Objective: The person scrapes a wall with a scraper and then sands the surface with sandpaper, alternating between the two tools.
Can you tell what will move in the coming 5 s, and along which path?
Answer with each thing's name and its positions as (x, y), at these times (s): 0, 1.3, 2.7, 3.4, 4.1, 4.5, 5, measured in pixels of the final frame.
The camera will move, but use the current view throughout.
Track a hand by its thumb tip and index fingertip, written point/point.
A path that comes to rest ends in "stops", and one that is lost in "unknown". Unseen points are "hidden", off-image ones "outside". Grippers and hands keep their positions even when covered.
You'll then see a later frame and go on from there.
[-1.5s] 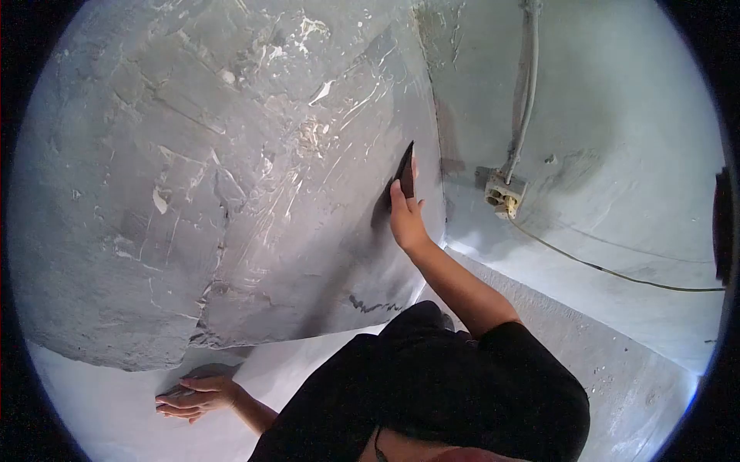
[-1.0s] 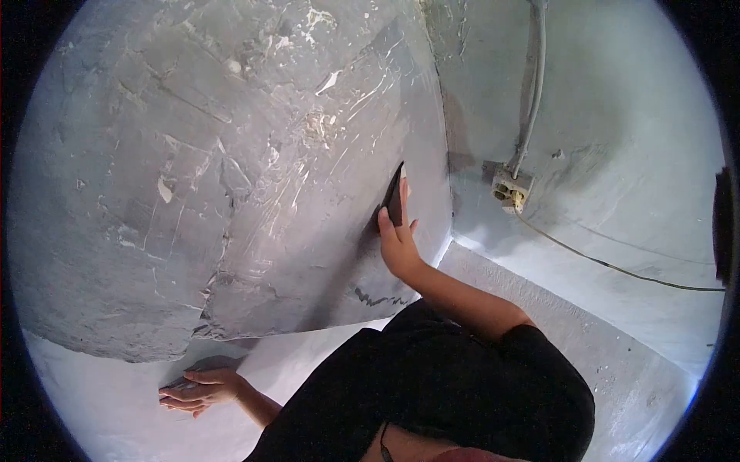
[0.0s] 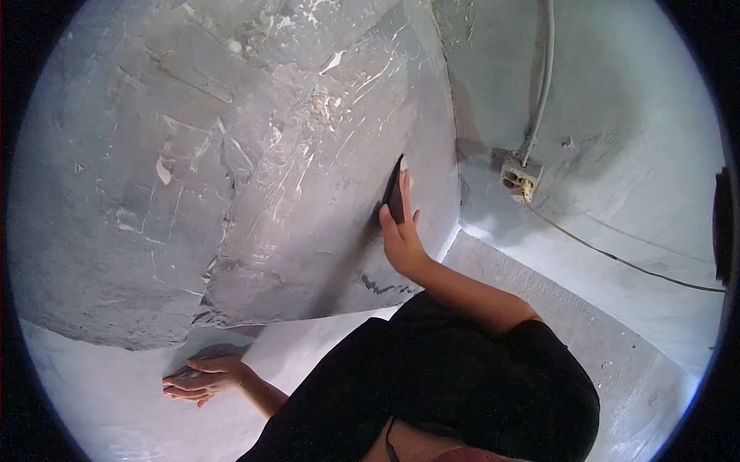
folded sandpaper pad: (397, 189) (380, 213) (368, 253) (495, 352) (551, 325) (554, 297) (479, 170)
left hand: (189, 363)/(164, 381) (188, 363)/(165, 381) (190, 362)/(165, 382) (227, 388)/(191, 394) (287, 331)/(233, 341) (352, 317)/(304, 330) (262, 308)/(208, 322)
right hand: (384, 202)/(407, 171) (367, 235)/(386, 195) (368, 281)/(371, 237) (491, 359)/(497, 359) (551, 334)/(552, 332) (556, 302)/(555, 302) (489, 193)/(479, 181)

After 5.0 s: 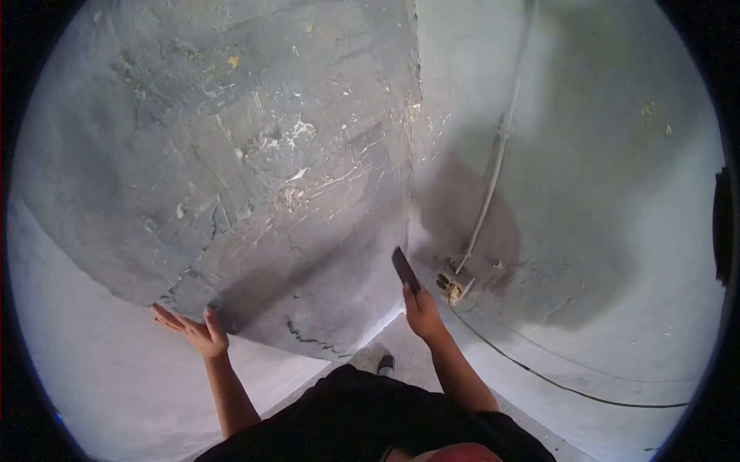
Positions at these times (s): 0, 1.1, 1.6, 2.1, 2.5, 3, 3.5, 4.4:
folded sandpaper pad: (405, 269) (379, 172) (371, 179) (376, 173) (380, 169) (384, 164) (387, 162) (376, 169)
left hand: (205, 311)/(165, 303) (202, 348)/(200, 328) (198, 343)/(206, 326) (201, 346)/(206, 330) (205, 343)/(195, 325) (198, 319)/(148, 323) (160, 372)/(147, 355) (167, 347)/(161, 345)
right hand: (406, 289)/(404, 277) (359, 193)/(377, 161) (356, 194)/(376, 162) (358, 191)/(379, 161) (363, 189)/(383, 157) (364, 181)/(384, 152) (366, 184)/(385, 153) (356, 185)/(380, 155)

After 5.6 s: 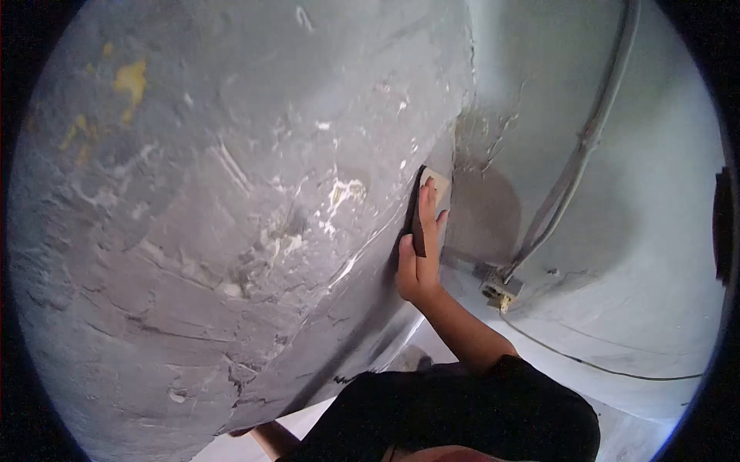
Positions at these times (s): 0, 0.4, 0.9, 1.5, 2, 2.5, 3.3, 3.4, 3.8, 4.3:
folded sandpaper pad: (427, 206) (425, 215) (424, 218) (433, 199) (432, 191) (437, 182) (433, 206) (429, 213) (423, 227) (411, 258)
left hand: (213, 378)/(195, 377) (213, 389)/(196, 389) (209, 397)/(191, 398) (230, 449)/(219, 451) (279, 451)/(267, 455) outside (241, 436)/(228, 435) (237, 430)/(218, 428) (256, 402)/(228, 398) (275, 395)/(249, 384)
right hand: (408, 232)/(428, 187) (406, 241)/(423, 196) (407, 244)/(422, 197) (412, 237)/(426, 191) (414, 228)/(423, 182) (422, 223)/(428, 176) (413, 237)/(426, 195) (407, 244)/(424, 204) (410, 252)/(426, 213) (401, 276)/(417, 241)

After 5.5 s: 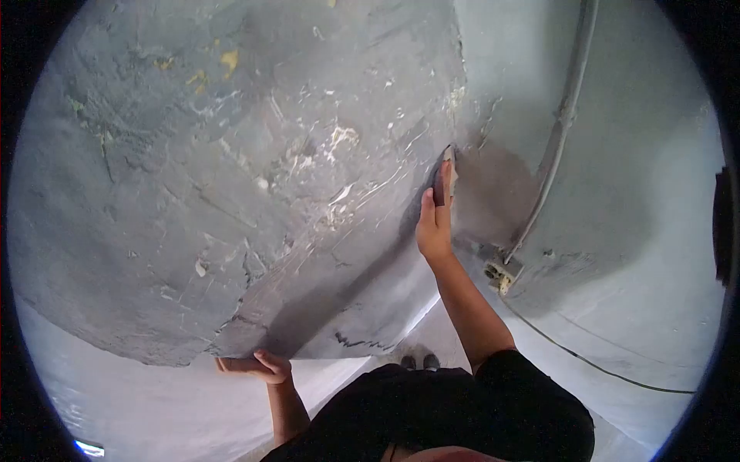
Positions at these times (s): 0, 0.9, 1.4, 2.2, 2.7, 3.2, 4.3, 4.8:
folded sandpaper pad: (444, 177) (438, 181) (433, 191) (429, 200) (442, 175) (442, 167) (434, 192) (444, 171)
right hand: (428, 193)/(446, 167) (421, 203)/(438, 173) (420, 207)/(437, 177) (417, 217)/(436, 187) (422, 199)/(439, 168) (426, 189)/(442, 156) (415, 211)/(434, 182) (423, 193)/(442, 163)

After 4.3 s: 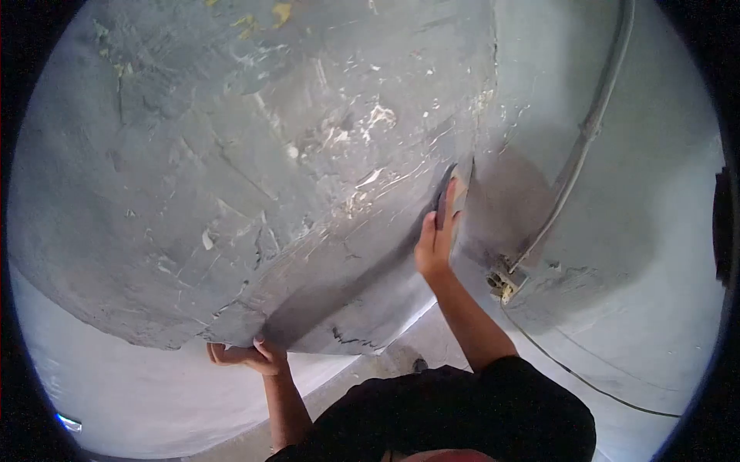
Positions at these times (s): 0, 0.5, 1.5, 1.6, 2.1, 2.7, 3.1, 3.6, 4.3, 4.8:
folded sandpaper pad: (451, 195) (462, 175) (461, 170) (461, 171) (462, 176) (461, 176) (460, 172) (454, 183) (458, 197) (456, 204)
right hand: (431, 212)/(451, 186) (441, 195)/(461, 167) (438, 192)/(458, 161) unknown

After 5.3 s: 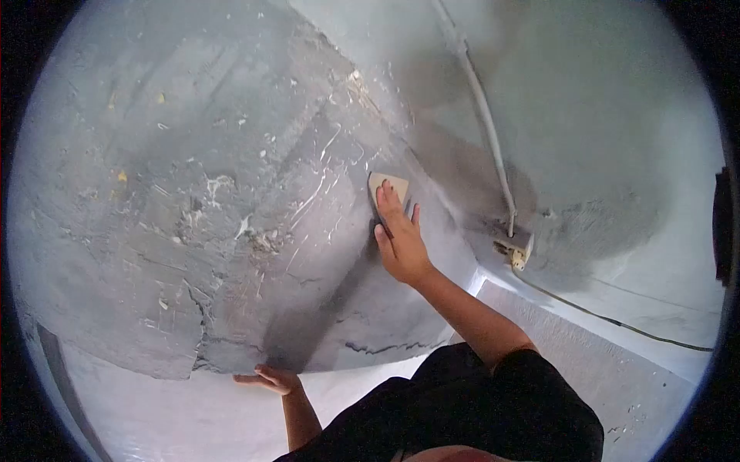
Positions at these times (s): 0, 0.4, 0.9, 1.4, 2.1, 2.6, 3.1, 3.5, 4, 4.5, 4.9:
folded sandpaper pad: (386, 199) (376, 203) (371, 201) (381, 211) (389, 200) (385, 177) (408, 220) (409, 186) (399, 171) (390, 178) (391, 225)
left hand: (256, 368)/(233, 366) (255, 370)/(236, 366) (261, 372)/(239, 370) (258, 372)/(238, 369) (261, 370)/(239, 367) (268, 374)/(239, 374) (258, 372)/(235, 367) (256, 373)/(237, 370) (252, 375)/(231, 373) (249, 383)/(232, 361) (250, 384)/(236, 365)

